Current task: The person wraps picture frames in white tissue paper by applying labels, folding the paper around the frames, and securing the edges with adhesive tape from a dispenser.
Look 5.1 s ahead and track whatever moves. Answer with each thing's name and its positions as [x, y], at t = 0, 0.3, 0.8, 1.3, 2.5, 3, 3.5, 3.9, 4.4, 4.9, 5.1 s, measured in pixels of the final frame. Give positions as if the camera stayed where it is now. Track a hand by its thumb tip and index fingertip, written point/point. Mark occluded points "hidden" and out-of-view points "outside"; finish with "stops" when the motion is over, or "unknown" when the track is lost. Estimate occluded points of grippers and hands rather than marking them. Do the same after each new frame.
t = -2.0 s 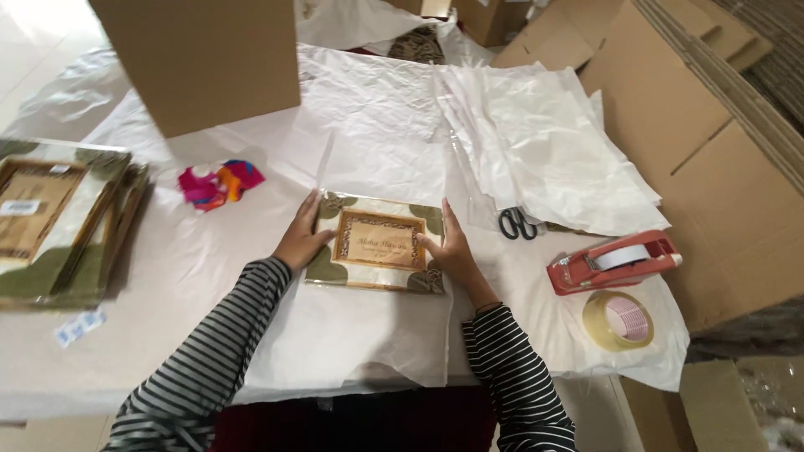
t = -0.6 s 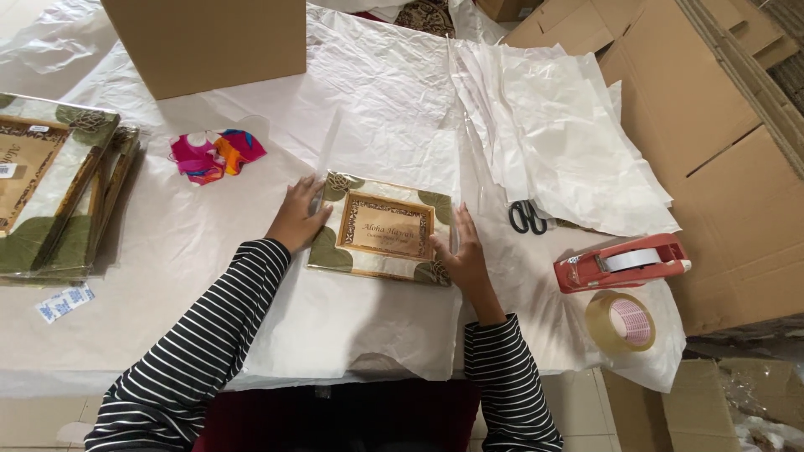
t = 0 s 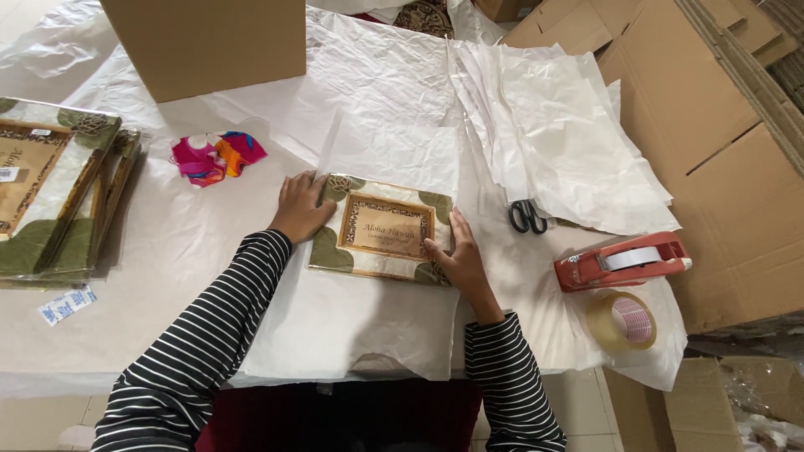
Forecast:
right hand: [426, 244]/[449, 215] [425, 244]/[450, 215] [425, 243]/[450, 213] [424, 243]/[452, 213] [427, 244]/[454, 213] [426, 244]/[453, 214] [426, 244]/[450, 214] [425, 241]/[450, 210] [432, 227]/[452, 204] [414, 256]/[443, 220] [416, 302]/[441, 254]

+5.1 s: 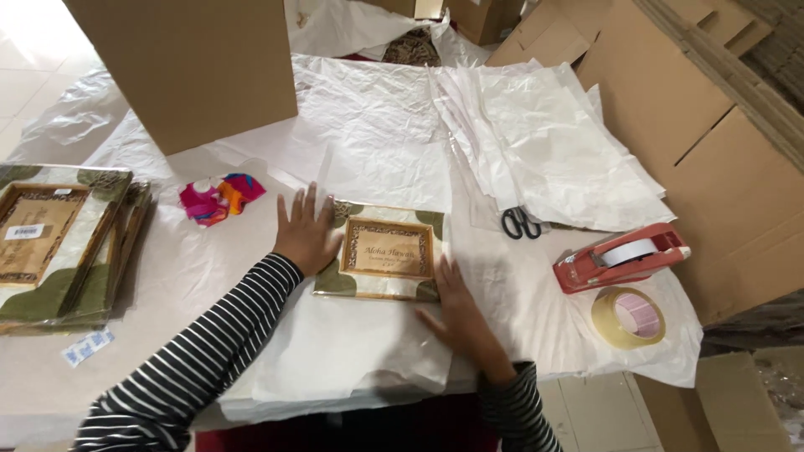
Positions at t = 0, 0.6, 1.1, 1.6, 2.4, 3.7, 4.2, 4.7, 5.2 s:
white tissue paper sheet: [369, 311] [386, 303] [396, 304] [403, 308] [391, 310] [380, 306] stops
left hand: [343, 233]/[332, 197] [443, 196]/[448, 178] [437, 182]/[443, 169] [434, 177]/[442, 159] [464, 274]/[476, 256] [322, 256]/[326, 220] [331, 252]/[337, 220] [325, 227]/[337, 203] [366, 210]/[355, 186]
right hand: [415, 313]/[436, 264] [439, 333]/[441, 286] [464, 352]/[466, 302] [457, 360]/[454, 359] [457, 375]/[451, 360] [445, 270]/[446, 244] stops

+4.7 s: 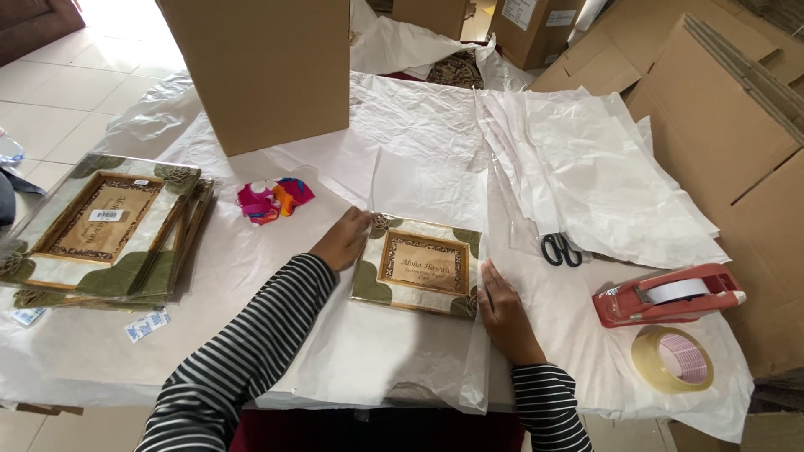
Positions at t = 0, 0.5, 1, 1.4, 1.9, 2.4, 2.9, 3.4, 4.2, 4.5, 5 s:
left hand: [363, 237]/[376, 215] [402, 224]/[394, 200] [420, 191]/[400, 167] [407, 177]/[394, 167] [370, 255]/[356, 215] [364, 278]/[359, 267] [354, 296]/[366, 280] [361, 321]/[363, 241] [380, 284]/[383, 241] [375, 312]/[379, 265] [358, 417]/[382, 307]
right hand: [478, 290]/[479, 264] [478, 291]/[480, 265] [482, 291]/[485, 263] [482, 290]/[486, 261] [479, 291]/[482, 264] [479, 292]/[481, 267] [477, 292]/[481, 267] [477, 293]/[480, 268] [475, 299]/[473, 280] [480, 330]/[477, 308] [481, 345]/[471, 326]

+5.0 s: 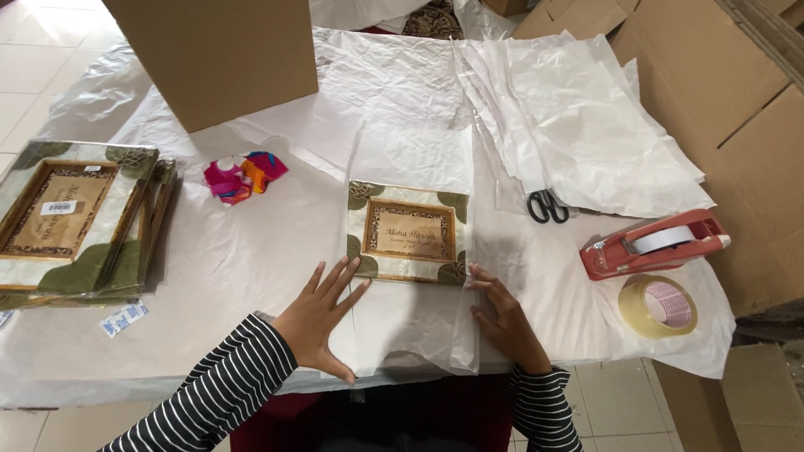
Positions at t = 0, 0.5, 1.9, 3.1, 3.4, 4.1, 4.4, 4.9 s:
white tissue paper sheet: [407, 290] [407, 290] [410, 238] stops
left hand: [356, 390]/[370, 281] [321, 286]/[342, 281] [340, 251]/[344, 253] [347, 222]/[345, 223] [347, 220]/[344, 219] [348, 217]/[346, 218] [350, 219]/[347, 220] [348, 207]/[346, 206]
right hand: [474, 310]/[463, 291] [477, 314]/[468, 295] [474, 276]/[470, 284] [469, 244]/[478, 227] [467, 243]/[479, 223] [467, 230]/[472, 232] stops

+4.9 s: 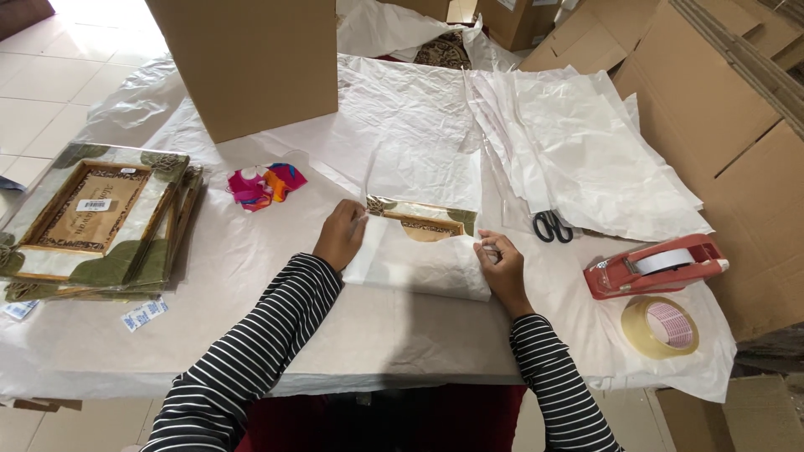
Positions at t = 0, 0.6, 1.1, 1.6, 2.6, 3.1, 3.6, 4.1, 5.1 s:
left hand: [363, 217]/[361, 216] [362, 213]/[360, 208] [362, 218]/[367, 195] [374, 216]/[371, 194] [367, 214]/[371, 188] stops
right hand: [475, 243]/[480, 246] [475, 242]/[479, 241] [471, 245]/[473, 211] [470, 248]/[474, 214] [467, 244]/[472, 208] [467, 246]/[471, 210] [468, 249]/[484, 207] [465, 250]/[476, 211] [465, 247]/[475, 204]

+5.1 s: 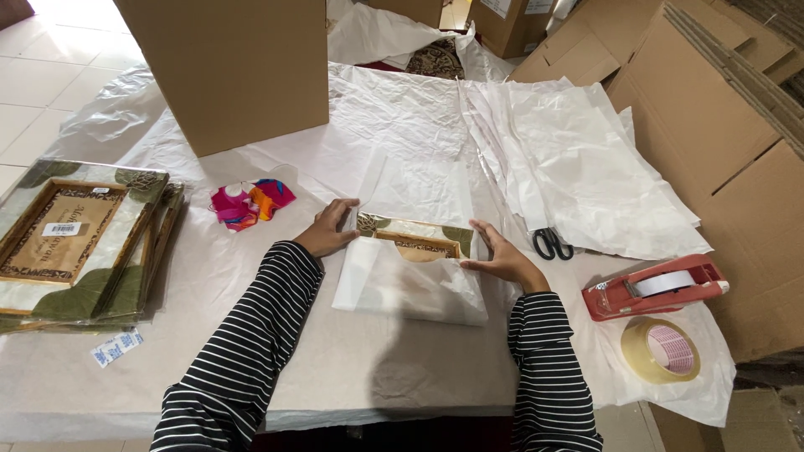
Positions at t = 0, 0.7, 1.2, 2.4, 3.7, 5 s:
left hand: [360, 236]/[361, 201] [359, 230]/[365, 208] [365, 258]/[355, 210] [351, 246]/[346, 245] [352, 242]/[347, 234] [356, 243]/[356, 218]

